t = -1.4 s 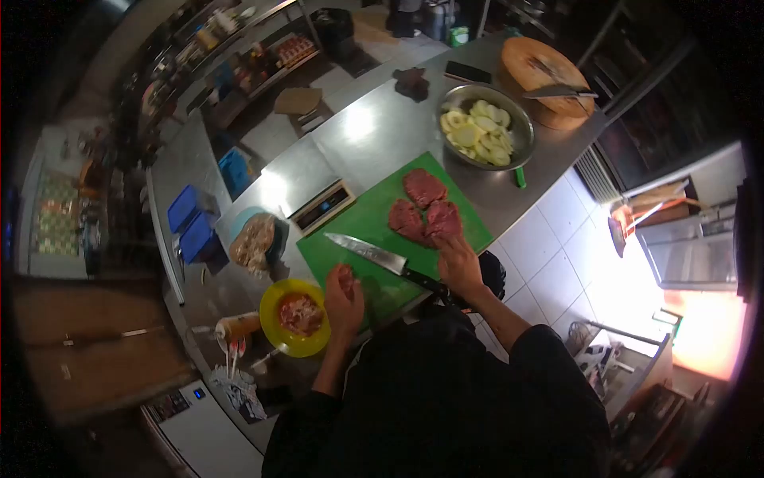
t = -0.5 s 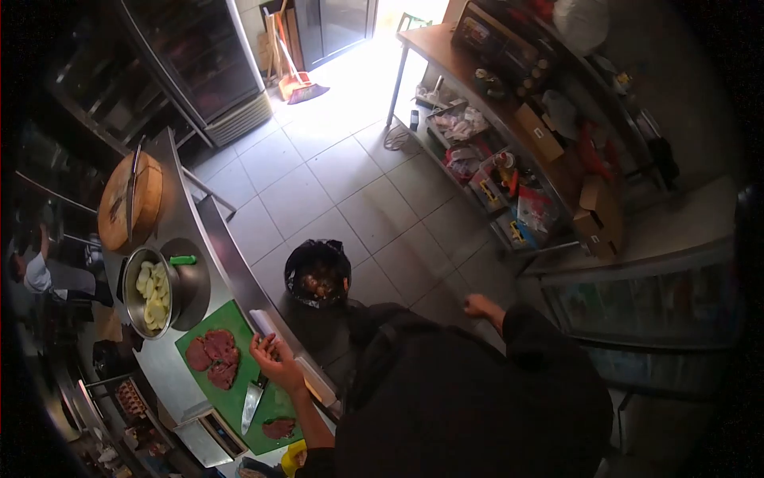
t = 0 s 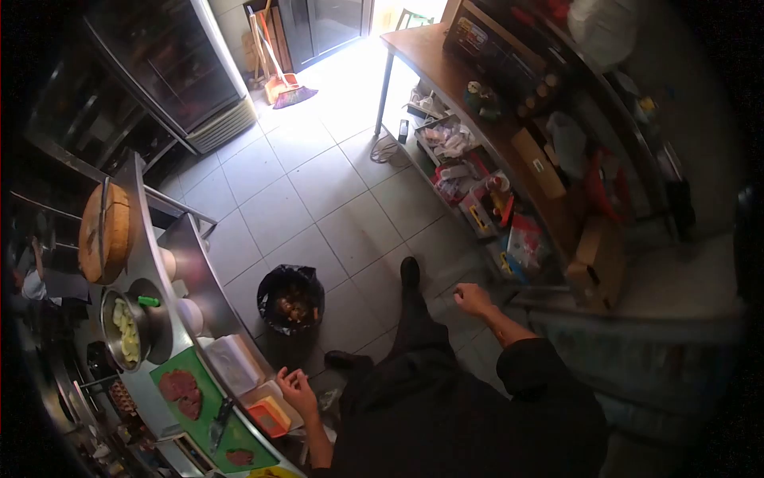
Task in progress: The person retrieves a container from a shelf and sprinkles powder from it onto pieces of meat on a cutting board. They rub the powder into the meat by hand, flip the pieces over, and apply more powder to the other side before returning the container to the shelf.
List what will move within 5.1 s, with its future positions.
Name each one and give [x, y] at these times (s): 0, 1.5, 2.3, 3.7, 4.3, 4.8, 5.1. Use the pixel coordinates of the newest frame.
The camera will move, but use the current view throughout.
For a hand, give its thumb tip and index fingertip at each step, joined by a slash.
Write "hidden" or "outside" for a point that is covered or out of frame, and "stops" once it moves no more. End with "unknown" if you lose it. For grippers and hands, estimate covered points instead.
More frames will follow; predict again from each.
white plastic powder jar with red label: hidden hidden [519, 181] [391, 156] [323, 338] [311, 450] outside
round white jar lid: hidden hidden hidden [400, 155] [304, 335] [289, 460] outside
left hand: [299, 370]/[286, 365] [413, 338]/[408, 346] [403, 329]/[398, 337] [398, 315]/[385, 322] [329, 304]/[291, 342] [316, 433]/[272, 441] [309, 470]/[264, 458]
right hand: [457, 293]/[457, 290] [508, 186]/[520, 185] [513, 171]/[526, 183] [397, 165]/[400, 146] [315, 332]/[272, 325] [300, 453]/[276, 465] outside

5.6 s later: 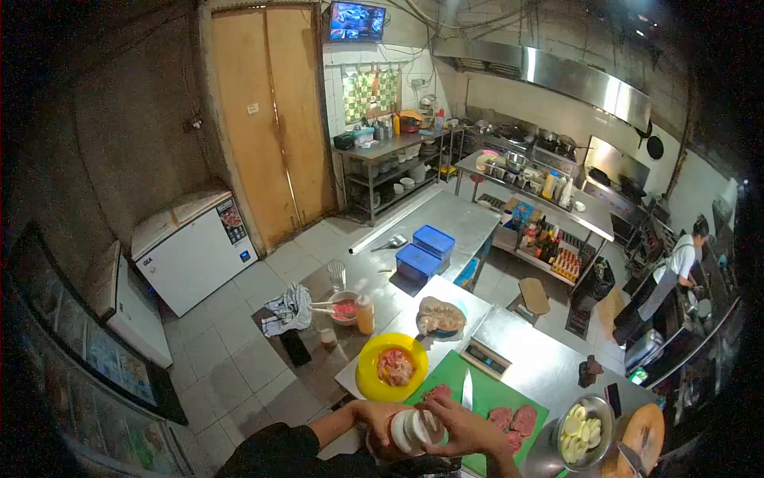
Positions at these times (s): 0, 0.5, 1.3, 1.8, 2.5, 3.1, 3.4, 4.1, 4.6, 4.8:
white plastic powder jar with red label: [400, 434] [406, 399] [428, 409] [428, 410] [435, 396] [442, 392] [459, 377] stops
round white jar lid: [421, 430] [429, 396] [453, 399] [457, 403] [479, 389] stops
left hand: [386, 447]/[429, 418] [394, 413]/[440, 391] [411, 417]/[453, 396] [413, 421]/[452, 389] [429, 419]/[444, 374] [444, 403]/[443, 367] [463, 395]/[465, 362] [463, 390]/[464, 364] [452, 390]/[469, 378] [450, 384]/[466, 379]
right hand: [422, 441]/[426, 405] [419, 406]/[432, 368] [451, 418]/[442, 376] [455, 416]/[444, 383] [473, 396]/[491, 378] [481, 397]/[484, 385] [474, 395]/[484, 383] [464, 407]/[468, 395] [438, 377]/[445, 367] [440, 381]/[446, 366]

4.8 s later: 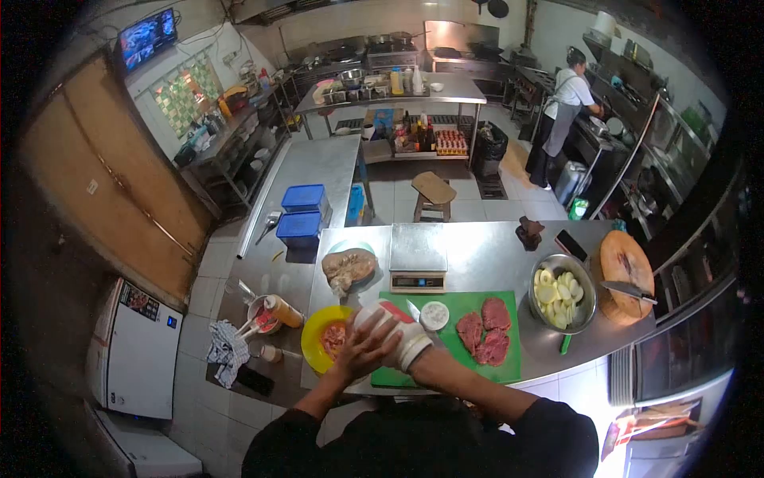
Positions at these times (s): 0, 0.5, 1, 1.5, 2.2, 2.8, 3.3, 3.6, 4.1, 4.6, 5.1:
white plastic powder jar with red label: [393, 333] [387, 328] [394, 340] [404, 354] [409, 367] [411, 351] [409, 351] [415, 360] [425, 365] [423, 350] [412, 348]
left hand: [392, 342]/[402, 330] [390, 339]/[389, 330] [401, 353]/[400, 324] [408, 371]/[414, 329] [413, 384]/[430, 339] [408, 370]/[430, 333] [412, 368]/[429, 331] [416, 382]/[434, 339] [425, 387]/[433, 342] [430, 373]/[420, 327] [422, 372]/[404, 324]
right hand: [381, 344]/[377, 324] [384, 345]/[373, 329] [394, 348]/[385, 328] [414, 368]/[403, 357] [420, 379]/[406, 369] [405, 366]/[395, 350] [406, 358]/[402, 351] [421, 374]/[413, 371] [436, 368]/[431, 362] [458, 327]/[454, 324] [502, 330]/[502, 325]

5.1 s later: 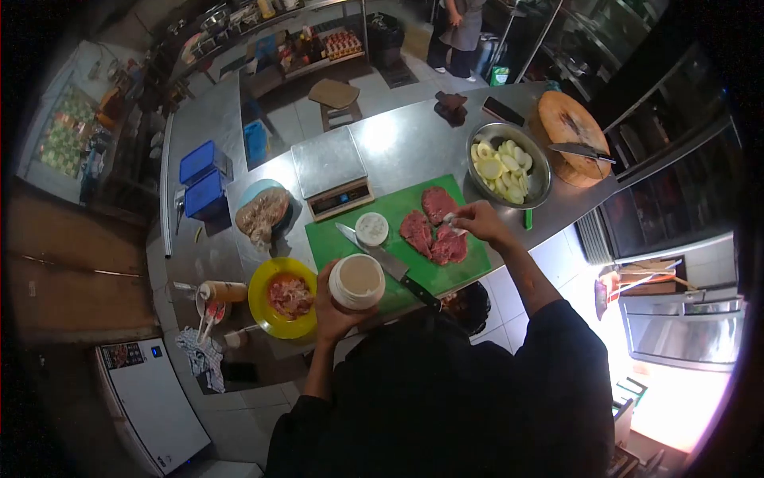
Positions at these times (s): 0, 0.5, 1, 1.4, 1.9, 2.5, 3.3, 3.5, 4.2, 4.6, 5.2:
white plastic powder jar with red label: [356, 283] [353, 284] [358, 286] [359, 286] [384, 267] stops
left hand: [378, 306]/[337, 259] [376, 307]/[334, 261] [380, 308]/[341, 262] [382, 305]/[342, 264] [401, 285]/[367, 246] stops
right hand: [453, 223]/[451, 217] [448, 231]/[451, 226] [436, 225]/[437, 219] [457, 223]/[457, 216] [455, 217]/[453, 213] [417, 218]/[415, 212] [422, 220]/[419, 214] [432, 224]/[428, 219] [439, 198]/[442, 192] [446, 217]/[448, 212] [451, 240]/[451, 233]

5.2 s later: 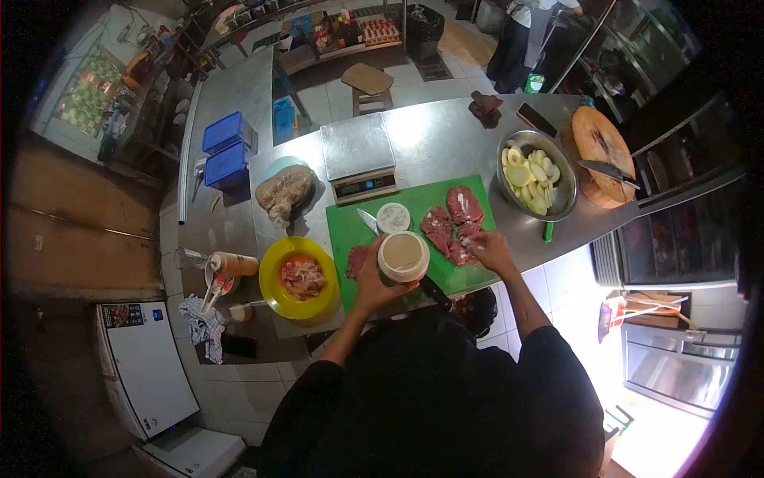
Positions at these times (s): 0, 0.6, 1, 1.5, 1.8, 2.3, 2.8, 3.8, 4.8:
right hand: [471, 242]/[472, 234] [478, 226]/[478, 219] [444, 222]/[442, 213] [442, 258]/[438, 239] [427, 239]/[429, 215] [433, 247]/[435, 222] [450, 219]/[457, 193] [455, 266]/[465, 242] [476, 259]/[475, 245]

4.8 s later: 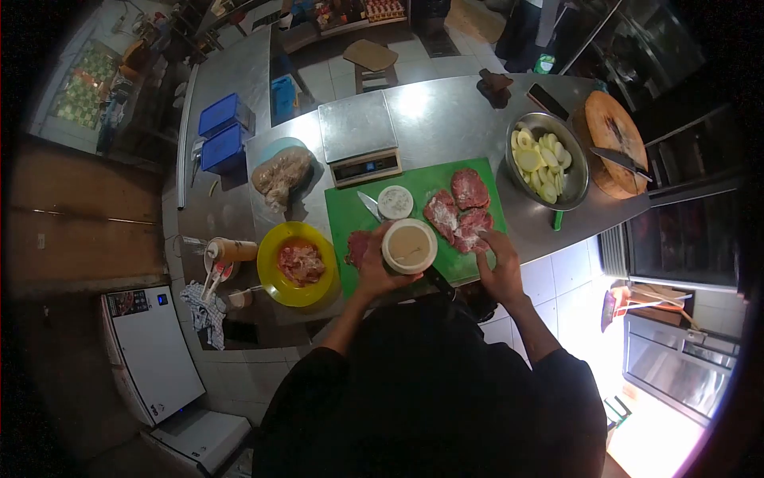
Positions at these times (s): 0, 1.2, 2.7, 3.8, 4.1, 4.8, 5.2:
white plastic powder jar with red label: [409, 247] [405, 235] [387, 234] [385, 234] [389, 237] [385, 241] [385, 243]
left hand: [420, 272]/[394, 220] [362, 240]/[381, 209] [351, 218]/[371, 212] [348, 223]/[372, 217] [352, 225]/[376, 217] [350, 229]/[373, 223] [348, 231]/[374, 223]
right hand: [482, 249]/[481, 235] [430, 273]/[410, 246] [408, 243]/[394, 229] [472, 215]/[474, 212] [472, 217]/[478, 211] [484, 208]/[484, 204] [485, 222]/[486, 216]

